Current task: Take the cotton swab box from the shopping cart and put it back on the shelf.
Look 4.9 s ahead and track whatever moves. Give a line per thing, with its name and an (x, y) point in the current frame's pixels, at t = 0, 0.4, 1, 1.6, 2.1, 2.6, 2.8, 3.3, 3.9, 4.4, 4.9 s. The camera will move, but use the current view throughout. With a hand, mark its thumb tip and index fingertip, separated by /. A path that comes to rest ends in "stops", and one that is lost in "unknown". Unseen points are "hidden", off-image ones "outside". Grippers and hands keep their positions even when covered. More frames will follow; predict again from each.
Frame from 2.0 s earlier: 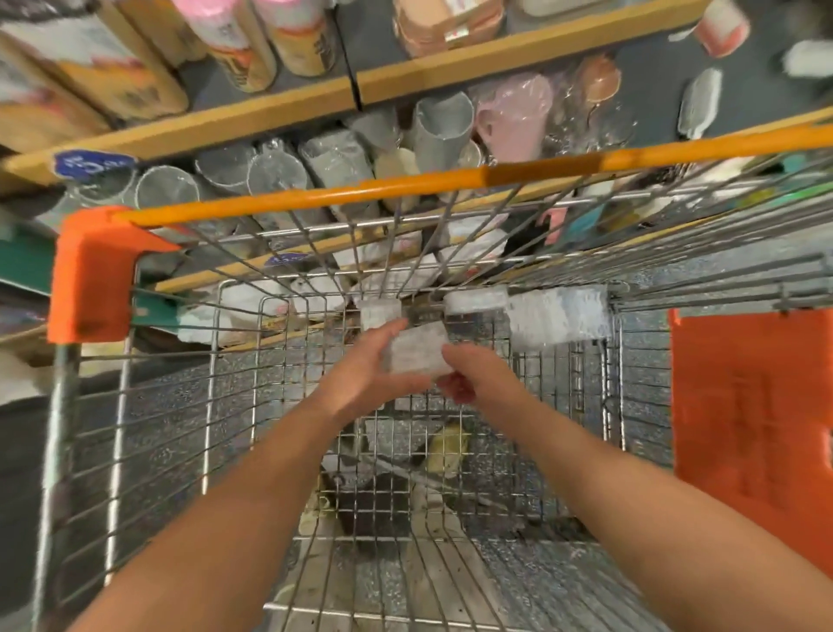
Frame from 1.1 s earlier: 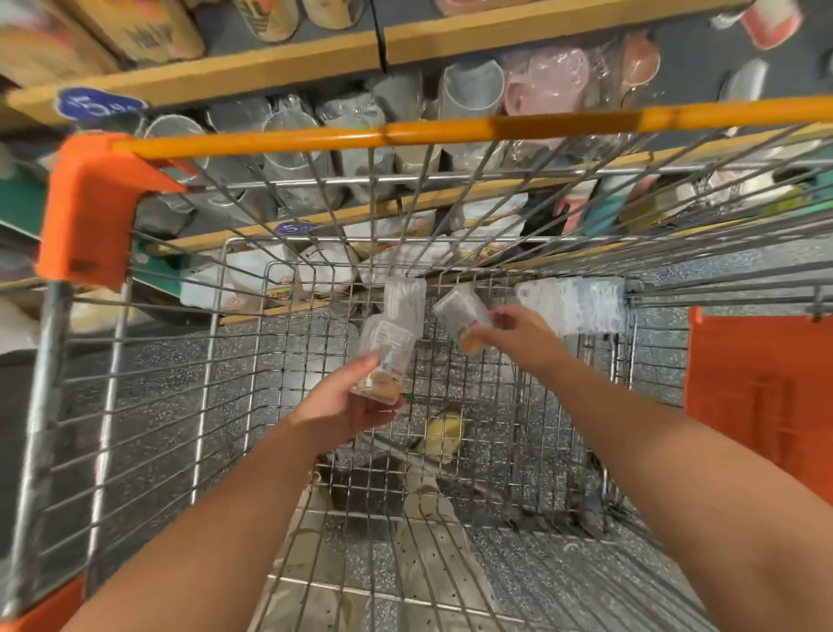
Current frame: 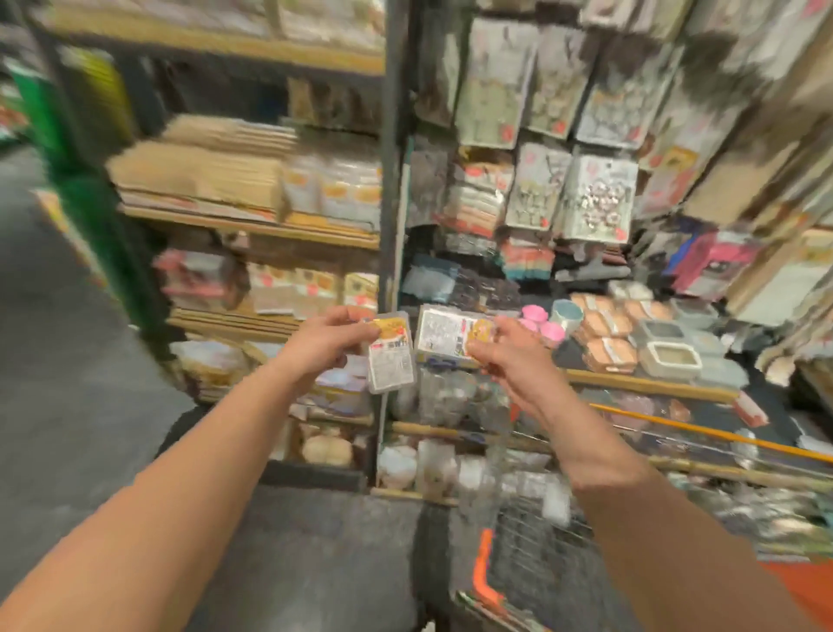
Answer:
clear swab box with yellow label: (389, 352) (215, 280) (232, 155) (249, 148) (294, 148) (323, 179) (324, 184) (323, 188) (342, 184) hidden hidden
clear swab box with yellow label: (454, 336) (304, 259) (298, 165) (287, 184) (286, 188) (286, 188) (286, 188) (286, 188) hidden hidden hidden
left hand: (381, 336)/(378, 327) (194, 265)/(195, 254) (220, 145)/(220, 132) (241, 142)/(246, 130) (292, 144)/(303, 132) (325, 138)/(337, 137) (329, 152)/(349, 158) (327, 155)/(351, 167) (337, 165)/(363, 176) (479, 374)/(485, 371) (600, 474)/(601, 477)
right hand: (456, 351)/(464, 333) (313, 254)/(322, 235) (302, 165)/(307, 147) (280, 181)/(292, 169) (308, 147)/(315, 125) (328, 178)/(342, 161) (329, 183)/(344, 164) (326, 188)/(340, 169) (366, 202)/(378, 197) (496, 424)/(505, 424) (638, 544)/(638, 555)

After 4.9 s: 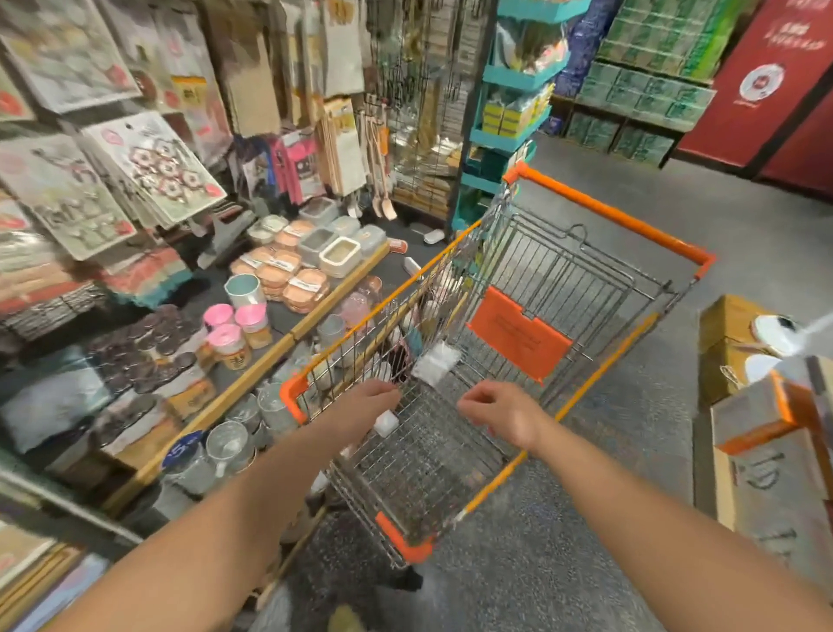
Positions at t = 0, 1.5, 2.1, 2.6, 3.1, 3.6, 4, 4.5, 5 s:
clear swab box with yellow label: (385, 422) (383, 422) (407, 402) (405, 413) hidden hidden hidden hidden hidden
clear swab box with yellow label: (427, 371) (422, 374) (418, 373) (416, 383) (418, 401) (420, 400) (414, 409) (409, 423) (409, 407)
clear swab box with yellow label: (436, 362) (436, 362) (436, 362) (436, 362) (436, 362) (436, 362) (422, 375) stops
left hand: (399, 389)/(400, 387) (392, 417)/(371, 418) (413, 375)/(407, 390) (384, 392)/(401, 393) (418, 397)/(415, 404) (419, 400)/(415, 403) (414, 407)/(408, 412) (408, 420)/(403, 426) (412, 400)/(402, 405)
right hand: (455, 403)/(461, 409) (426, 375)/(433, 378) (425, 372)/(419, 379) (423, 393)/(410, 382) (428, 368)/(417, 386) (424, 378)/(436, 362) (414, 371)/(433, 361) (420, 378)/(421, 388) (419, 367)/(421, 390)

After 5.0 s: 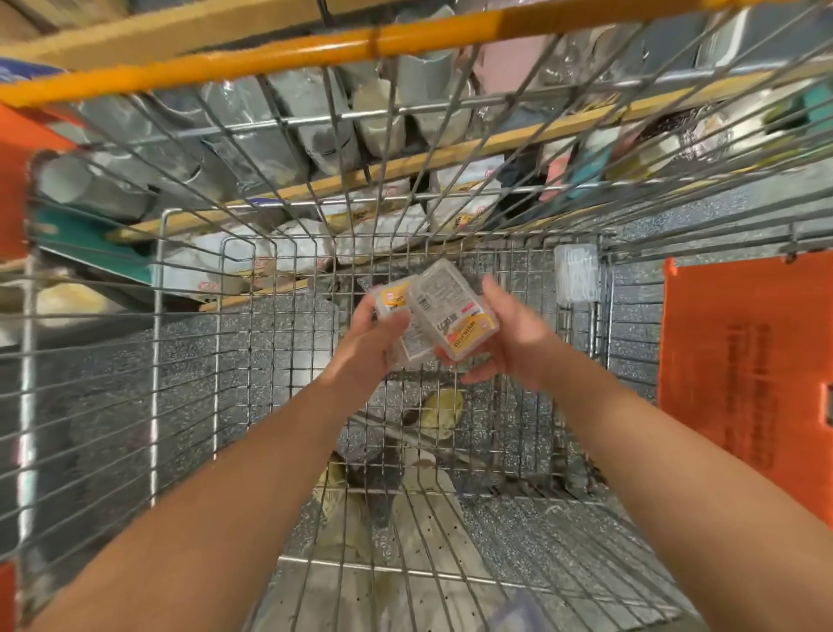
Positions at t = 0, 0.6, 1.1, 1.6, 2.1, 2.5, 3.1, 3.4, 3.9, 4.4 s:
clear swab box with yellow label: (452, 309) (445, 291) (495, 298) (493, 300) (460, 310) (437, 308) hidden hidden hidden hidden
clear swab box with yellow label: (577, 272) (577, 272) (577, 272) (577, 272) (557, 265) (519, 297) hidden hidden hidden hidden
left hand: (413, 316)/(408, 296) (449, 284)/(438, 278) (491, 297)/(483, 286) (495, 304)/(477, 287) (462, 310)/(449, 298) (461, 297)/(409, 275) unknown
right hand: (477, 276)/(439, 317) (457, 285)/(434, 292) (510, 287)/(488, 268) (582, 269)/(569, 278) (527, 275)/(566, 264) (541, 282)/(506, 292) unknown

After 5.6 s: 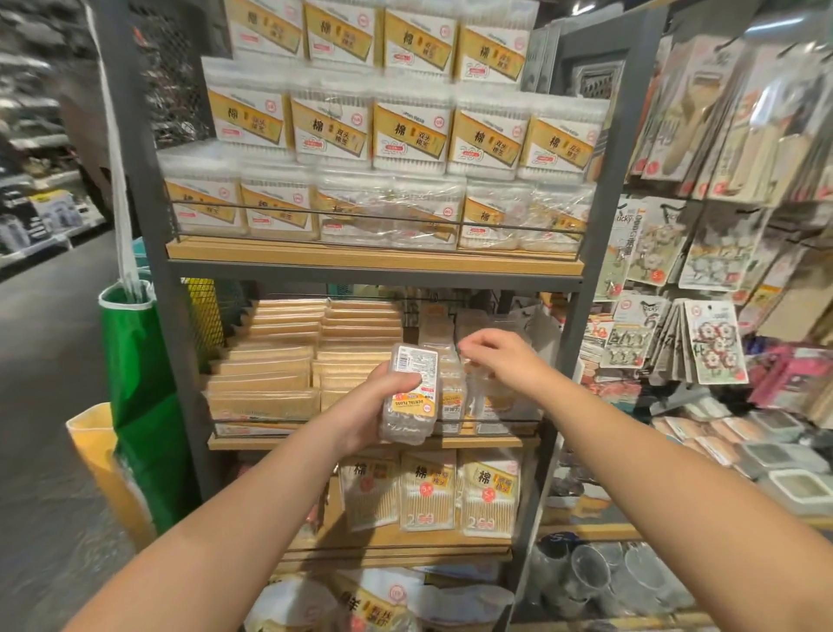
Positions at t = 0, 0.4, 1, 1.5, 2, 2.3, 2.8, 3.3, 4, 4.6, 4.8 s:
clear swab box with yellow label: hidden hidden (443, 394) (454, 404) (450, 403) (450, 413) (448, 408) (458, 412) (491, 431) (473, 423) (464, 421)
clear swab box with yellow label: hidden hidden (443, 392) (455, 402) (451, 401) (450, 411) (449, 404) (460, 408) (515, 428) (539, 390) (536, 388)
clear swab box with yellow label: (413, 388) (437, 393) (518, 376) (545, 403) (515, 398) (506, 393) (494, 395) (494, 388) stops
left hand: (428, 383)/(419, 369) (424, 347)/(447, 369) (441, 360)/(449, 363) (455, 367)/(455, 368) (453, 366)/(456, 372) (455, 366)/(448, 372) (457, 357)/(448, 362) (466, 375)/(469, 376) (511, 390)/(517, 399) (498, 399)/(487, 386) (488, 397)/(473, 385)
right hand: (458, 345)/(454, 346) (444, 374)/(442, 366) (513, 355)/(501, 351) (543, 407)/(531, 373) (513, 401)/(503, 360) (508, 392)/(500, 350) (492, 400)/(488, 359) (501, 379)/(493, 351) (524, 416)/(514, 398) (558, 398)/(545, 362) (553, 379)/(534, 355)

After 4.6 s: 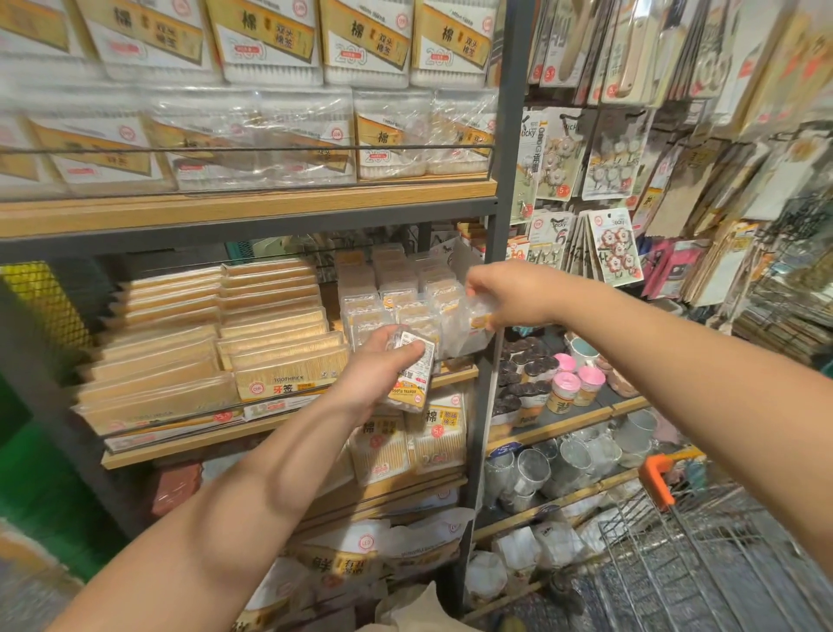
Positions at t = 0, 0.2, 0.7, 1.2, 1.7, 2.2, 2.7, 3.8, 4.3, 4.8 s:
clear swab box with yellow label: (409, 370) (399, 370) (398, 367) (400, 362) (416, 364) (388, 347) (374, 342) stops
left hand: (429, 341)/(417, 329) (419, 340)/(403, 331) (410, 340)/(405, 331) (394, 330)/(405, 334) (390, 342)/(401, 338) (352, 305)/(361, 308) (357, 304)/(366, 310) (383, 254)/(370, 256) (377, 251)/(363, 252) (373, 242)/(350, 241)
right hand: (488, 327)/(471, 293) (481, 310)/(459, 288) (467, 323)/(458, 299) (425, 369)/(423, 369) (428, 380)/(436, 363) (388, 348)/(384, 308) (369, 335)/(363, 300) (374, 339)/(382, 302) stops

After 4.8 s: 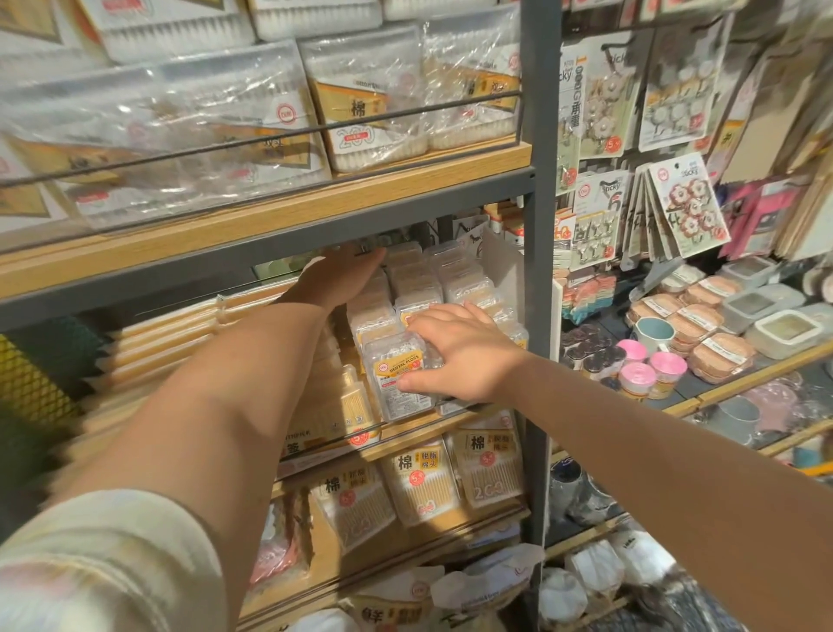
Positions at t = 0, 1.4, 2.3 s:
left hand: (382, 247)/(358, 247) (377, 244)/(366, 246) (407, 273)/(388, 266)
right hand: (393, 374)/(400, 324) (383, 384)/(394, 336) (431, 370)/(441, 296)

